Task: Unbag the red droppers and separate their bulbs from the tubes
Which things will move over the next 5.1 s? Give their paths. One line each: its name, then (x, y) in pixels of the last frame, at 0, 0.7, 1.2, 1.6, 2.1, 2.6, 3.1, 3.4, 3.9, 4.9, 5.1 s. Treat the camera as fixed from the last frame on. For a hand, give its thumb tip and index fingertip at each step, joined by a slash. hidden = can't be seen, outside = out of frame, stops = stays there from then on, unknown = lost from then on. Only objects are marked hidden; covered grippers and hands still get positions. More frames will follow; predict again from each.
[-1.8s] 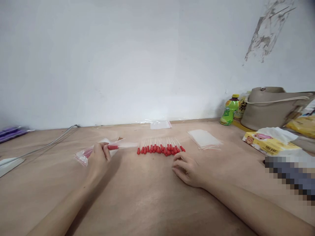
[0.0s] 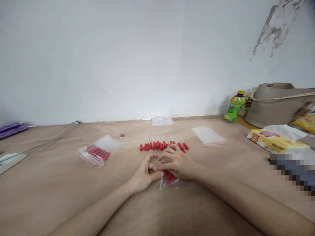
clear zip bag: (175, 177) (173, 178) (171, 172) (170, 172) (171, 169) stops
bunch of red-bulb droppers: hidden hidden hidden hidden hidden (168, 170) (165, 170) (162, 168) (128, 150) (142, 142) (143, 143)
left hand: (165, 173)/(159, 158) (161, 168)/(158, 158) (153, 167)/(159, 165) (155, 169)/(163, 169) (165, 177)/(168, 166) (165, 176)/(168, 166) (163, 173)/(166, 170) (158, 169)/(163, 166) (122, 148)/(122, 146) (145, 139)/(145, 141) (145, 145)/(146, 141)
right hand: (163, 166)/(158, 170) (164, 165)/(161, 169) (167, 162)/(164, 164) (177, 172)/(175, 164) (177, 170)/(176, 162) (177, 171)/(175, 164) stops

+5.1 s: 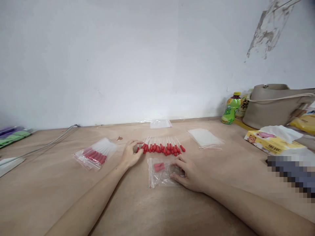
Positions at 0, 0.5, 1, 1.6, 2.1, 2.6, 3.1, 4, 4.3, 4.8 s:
clear zip bag: (165, 172) (165, 173) (165, 173) (164, 174) (164, 174) (164, 173) (164, 173) (165, 178) (169, 179) (193, 133)
bunch of red-bulb droppers: (163, 166) (163, 166) (163, 166) (163, 166) (160, 171) (122, 142) (133, 146) (136, 147) stops
left hand: (142, 148)/(143, 144) (138, 144)/(139, 143) (143, 162)/(143, 162) (157, 173)/(156, 173) (154, 176)/(157, 175) (115, 143)/(117, 139) (133, 151)/(135, 147) (157, 192)/(165, 172) (156, 195)/(165, 173) (115, 158)/(116, 150)
right hand: (174, 175)/(171, 168) (174, 176)/(171, 169) (174, 176)/(171, 168) (174, 180)/(167, 171) (173, 180)/(169, 171) (174, 179)/(169, 170) (174, 179)/(170, 171) (174, 190)/(166, 167) (174, 170)/(175, 164) (203, 131)/(206, 134)

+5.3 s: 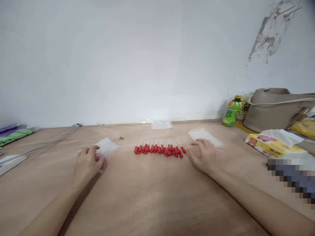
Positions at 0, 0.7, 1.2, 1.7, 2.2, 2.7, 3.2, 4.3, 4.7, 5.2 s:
clear zip bag: (101, 151) (174, 178) (174, 177) (174, 177) (172, 180) (171, 181) (169, 179) (173, 176) (173, 176) (170, 174)
bunch of red-bulb droppers: hidden hidden hidden hidden hidden hidden hidden (171, 176) (167, 175) (136, 147)
left hand: (101, 156)/(99, 148) (162, 167)/(163, 166) (155, 169)/(151, 171) (159, 174)/(153, 183) (161, 176)/(154, 182) (162, 178)/(153, 183) (155, 174)/(152, 182) (162, 176)/(166, 177) (163, 178)/(169, 174) (129, 146)/(133, 142)
right hand: (191, 149)/(192, 145) (180, 171)/(177, 166) (176, 181)/(170, 169) (173, 172)/(167, 169) (161, 172)/(155, 175) (163, 173)/(164, 178) (165, 171)/(161, 175) (177, 186)/(174, 171) (177, 183)/(172, 170) (177, 182)/(173, 167)

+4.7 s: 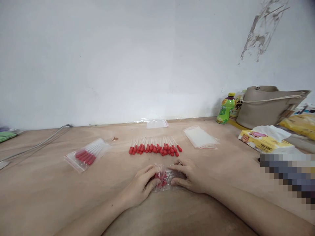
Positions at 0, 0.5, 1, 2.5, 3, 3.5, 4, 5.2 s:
bunch of red-bulb droppers: (162, 176) (130, 148) (145, 143) (142, 146) hidden hidden hidden hidden
bunch of red-bulb droppers: hidden (164, 179) (164, 179) (164, 181) (163, 181) (156, 175) (154, 183) (130, 147)
left hand: (158, 178)/(165, 174) (123, 147)/(126, 143) (146, 144)/(147, 142) (160, 186)/(166, 179) (157, 186)/(157, 184) (151, 175)/(149, 173) (149, 185)/(151, 187) (130, 155)/(131, 147)
right hand: (173, 183)/(168, 169) (173, 182)/(168, 167) (173, 182)/(168, 167) (174, 185)/(168, 169) (173, 186)/(167, 170) (173, 188)/(166, 169) (173, 185)/(165, 169) (173, 190)/(166, 168)

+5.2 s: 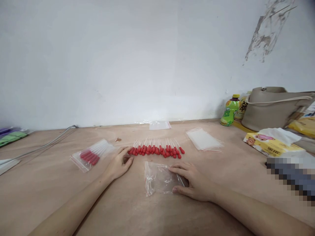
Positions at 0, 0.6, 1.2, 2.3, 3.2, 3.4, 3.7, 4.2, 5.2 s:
clear zip bag: (164, 179) (164, 179) (166, 183) (201, 138) (204, 139) stops
clear zip bag: (93, 155) (93, 155) (93, 155) (93, 155) (96, 150) (113, 157) (161, 175) (167, 185) (171, 187)
left hand: (133, 156)/(134, 148) (133, 158)/(131, 148) (153, 197)/(163, 178) (143, 175)/(146, 161) (93, 157)/(93, 157) unknown
right hand: (175, 192)/(168, 170) (175, 193)/(168, 170) (179, 199)/(169, 171) (205, 138)/(210, 134) (173, 181)/(168, 175) (173, 178)/(169, 171) (180, 167)/(177, 162) (170, 194)/(164, 178) (157, 174)/(154, 179)

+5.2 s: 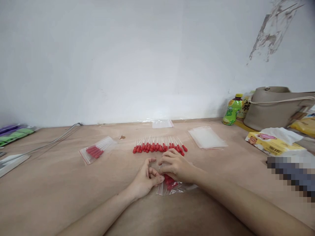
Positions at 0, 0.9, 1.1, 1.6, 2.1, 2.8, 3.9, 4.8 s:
clear zip bag: (176, 182) (177, 182) (177, 183) (174, 180) (169, 174) (170, 171) (171, 174) (170, 172)
bunch of red-bulb droppers: hidden hidden hidden hidden hidden (168, 167) (167, 171) (134, 132)
left hand: (166, 177)/(158, 162) (159, 173)/(159, 175) (159, 173)/(159, 177) (157, 177)/(157, 178) (151, 172)/(157, 173) (162, 171)/(160, 168) (160, 175)/(166, 169) (128, 136)/(131, 130)
right hand: (162, 170)/(159, 174) (167, 168)/(165, 173) (166, 171)/(164, 179) (165, 171)/(165, 173) (176, 175)/(173, 172) (179, 174)/(176, 167) (179, 174)/(174, 163) (179, 175)/(175, 166)

